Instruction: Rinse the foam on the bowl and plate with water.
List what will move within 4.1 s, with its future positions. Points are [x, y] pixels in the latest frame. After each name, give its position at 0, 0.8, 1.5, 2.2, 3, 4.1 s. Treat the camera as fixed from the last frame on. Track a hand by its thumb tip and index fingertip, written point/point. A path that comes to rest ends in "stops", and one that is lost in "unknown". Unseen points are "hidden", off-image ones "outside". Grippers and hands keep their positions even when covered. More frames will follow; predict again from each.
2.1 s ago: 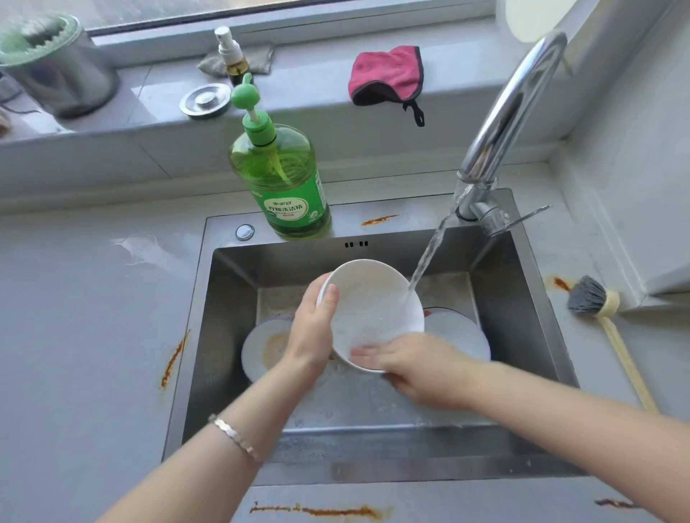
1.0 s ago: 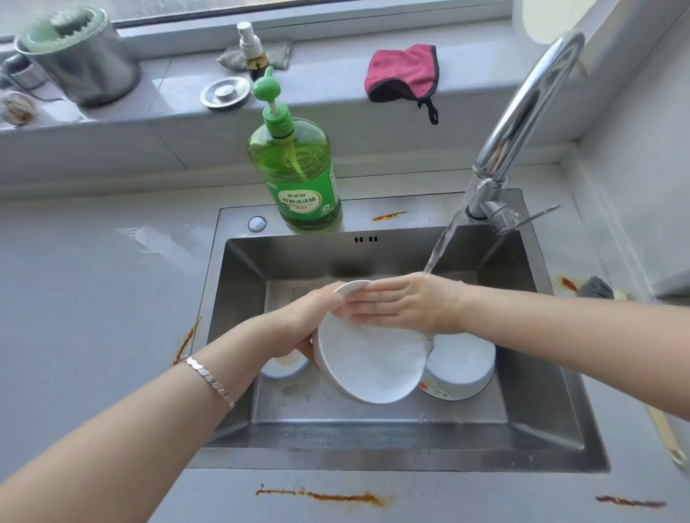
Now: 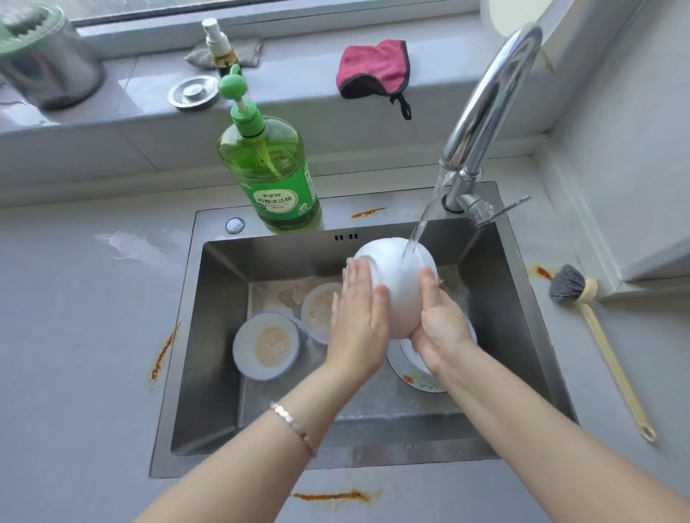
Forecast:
plain white bowl: [397, 283] [408, 288] [389, 246] [387, 285] [368, 358] [438, 334]
left hand: [379, 285]/[358, 253] [398, 234]/[406, 220] [350, 220]/[384, 234] [357, 275]/[362, 274] [296, 371]/[303, 368] [317, 374]/[320, 372]
right hand: [421, 268]/[397, 273] [404, 255]/[394, 282] [410, 224]/[402, 255] [420, 284]/[432, 260] [371, 396]/[377, 329] [470, 351]/[464, 360]

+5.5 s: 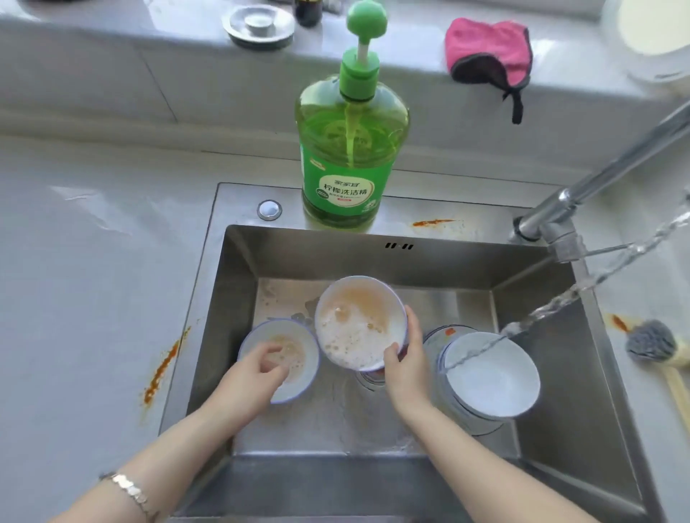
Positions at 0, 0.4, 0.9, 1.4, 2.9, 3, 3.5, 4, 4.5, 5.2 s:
blue-rimmed floral bowl: [361, 322] [499, 521] outside [613, 390] [596, 456] [579, 446] [643, 424] [587, 445] [584, 431] [624, 422]
left hand: [286, 366]/[286, 342] [339, 375]/[342, 320] [378, 389]/[394, 352] [423, 314]/[425, 293] [453, 325]/[472, 325] [461, 329]/[465, 322] [441, 339]/[443, 295] [379, 340]/[375, 330] [437, 337]/[457, 348] [510, 368]/[493, 349]
right hand: [394, 347]/[402, 303] [450, 348]/[469, 287] [512, 391]/[508, 340] [514, 431]/[474, 362] [485, 329]/[433, 328] [477, 352]/[439, 350] [573, 407]/[486, 370] [503, 416]/[500, 372] [483, 441]/[506, 357] [494, 316]/[458, 281]

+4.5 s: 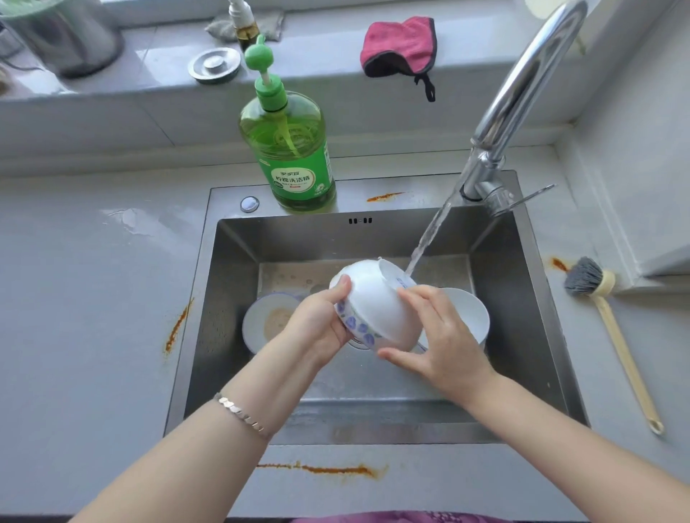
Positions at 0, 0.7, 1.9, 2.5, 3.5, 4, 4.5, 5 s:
blue-rimmed floral bowl: [375, 304] [390, 301] [382, 268] [389, 298] [353, 361] [327, 373] stops
blue-rimmed floral bowl: [271, 322] [271, 322] [271, 322] [271, 322] [271, 322] [271, 322] [197, 307] [210, 285]
left hand: [352, 279]/[370, 286] [383, 288]/[392, 283] [347, 257]/[357, 266] [363, 317]/[364, 271] [252, 345]/[257, 337] [253, 350]/[259, 343] [250, 349]/[255, 340] [249, 335]/[246, 331]
right hand: [373, 344]/[397, 286] [380, 255]/[366, 236] [376, 271]/[402, 229] [426, 295]/[407, 305] [356, 355]/[365, 320] [352, 374]/[350, 365] [297, 314]/[313, 310] [313, 309]/[312, 316]

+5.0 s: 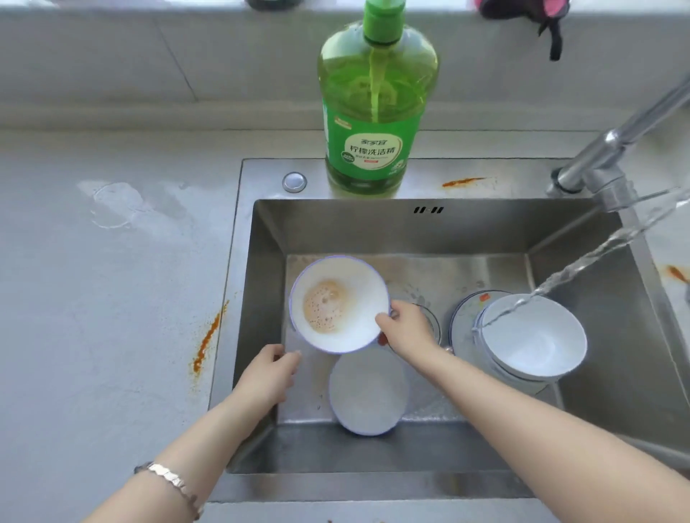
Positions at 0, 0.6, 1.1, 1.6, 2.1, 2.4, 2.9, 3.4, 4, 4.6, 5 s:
blue-rimmed floral bowl: [339, 304] [539, 307] [519, 291] [453, 297] [402, 234] [443, 295] [519, 269] [538, 258] [505, 295] [552, 274] [597, 277]
left hand: [300, 348]/[289, 341] [481, 283]/[480, 270] [464, 259]/[474, 252] [423, 249]/[409, 261] [421, 229]/[383, 172] [436, 243]/[407, 234] [490, 211]/[492, 217] [525, 279]/[458, 233] [482, 227]/[500, 232] [530, 273]/[489, 237] [604, 297]/[553, 235]
right hand: [378, 317]/[375, 325] [570, 368]/[546, 295] [539, 345]/[478, 306] [519, 367]/[501, 356] [517, 363]/[497, 362] [515, 354]/[478, 302] [503, 345]/[469, 306] [530, 338]/[504, 338] [527, 315]/[490, 293] [576, 267]/[534, 262] [614, 260]/[563, 262]

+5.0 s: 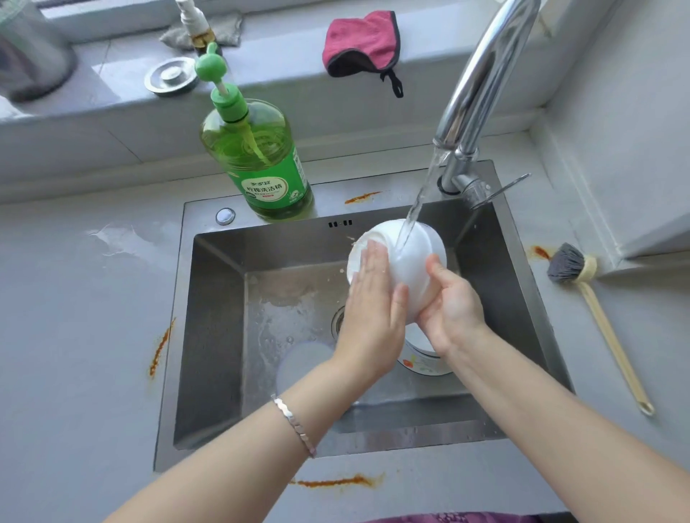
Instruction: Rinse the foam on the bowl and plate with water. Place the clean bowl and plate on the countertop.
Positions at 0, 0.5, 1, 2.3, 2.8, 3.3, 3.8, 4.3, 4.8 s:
blue-rimmed floral bowl: [305, 372] [305, 372] [305, 372] [305, 372] [305, 372] [305, 372] [305, 372] [305, 372] [298, 384]
blue-rimmed floral bowl: [399, 270] [386, 268] [385, 246] [398, 258] [328, 276] [230, 286] [278, 344] [304, 372] [298, 375]
left hand: [401, 284]/[378, 241] [359, 211]/[373, 226] [356, 200]/[371, 213] [358, 230]/[365, 231] [319, 247]/[303, 213] [235, 279]/[219, 240] [251, 335]/[256, 326] [280, 383]/[287, 364] [271, 388]/[282, 356]
right hand: [422, 255]/[400, 259] [405, 258]/[402, 268] [408, 235]/[402, 239] [485, 203]/[523, 169] [448, 281]/[445, 244] [387, 331]/[372, 293] [319, 352]/[311, 334] [339, 371]/[342, 341] [335, 371]/[332, 353]

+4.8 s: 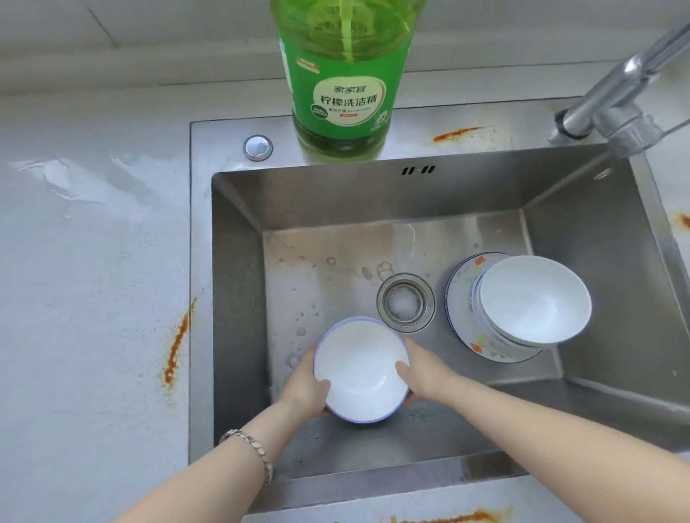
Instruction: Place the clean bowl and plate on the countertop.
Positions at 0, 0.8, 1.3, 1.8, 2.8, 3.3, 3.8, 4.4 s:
blue-rimmed floral bowl: [362, 382] hidden hidden [607, 171] outside outside hidden hidden
blue-rimmed floral bowl: [361, 369] hidden hidden [581, 370] outside outside hidden hidden

